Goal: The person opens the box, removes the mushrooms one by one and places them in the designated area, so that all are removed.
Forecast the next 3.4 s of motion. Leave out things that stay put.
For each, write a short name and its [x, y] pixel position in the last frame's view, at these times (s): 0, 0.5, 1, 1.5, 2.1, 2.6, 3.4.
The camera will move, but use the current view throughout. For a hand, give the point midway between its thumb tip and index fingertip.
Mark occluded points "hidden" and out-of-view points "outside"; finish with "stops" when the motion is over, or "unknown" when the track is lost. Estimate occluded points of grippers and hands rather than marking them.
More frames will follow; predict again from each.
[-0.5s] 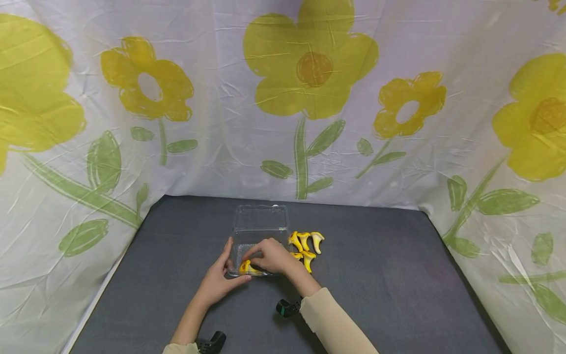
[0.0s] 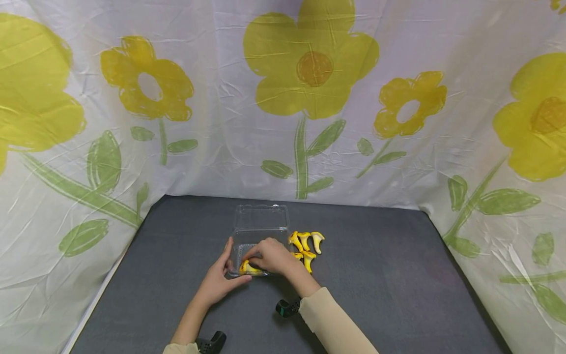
yellow mushroom: [249, 267] [251, 264] [257, 256] [268, 250] [287, 246] [312, 249] [325, 262]
right hand: [240, 260] [244, 255] [254, 247] [269, 243] [288, 240] [312, 244] [325, 257]

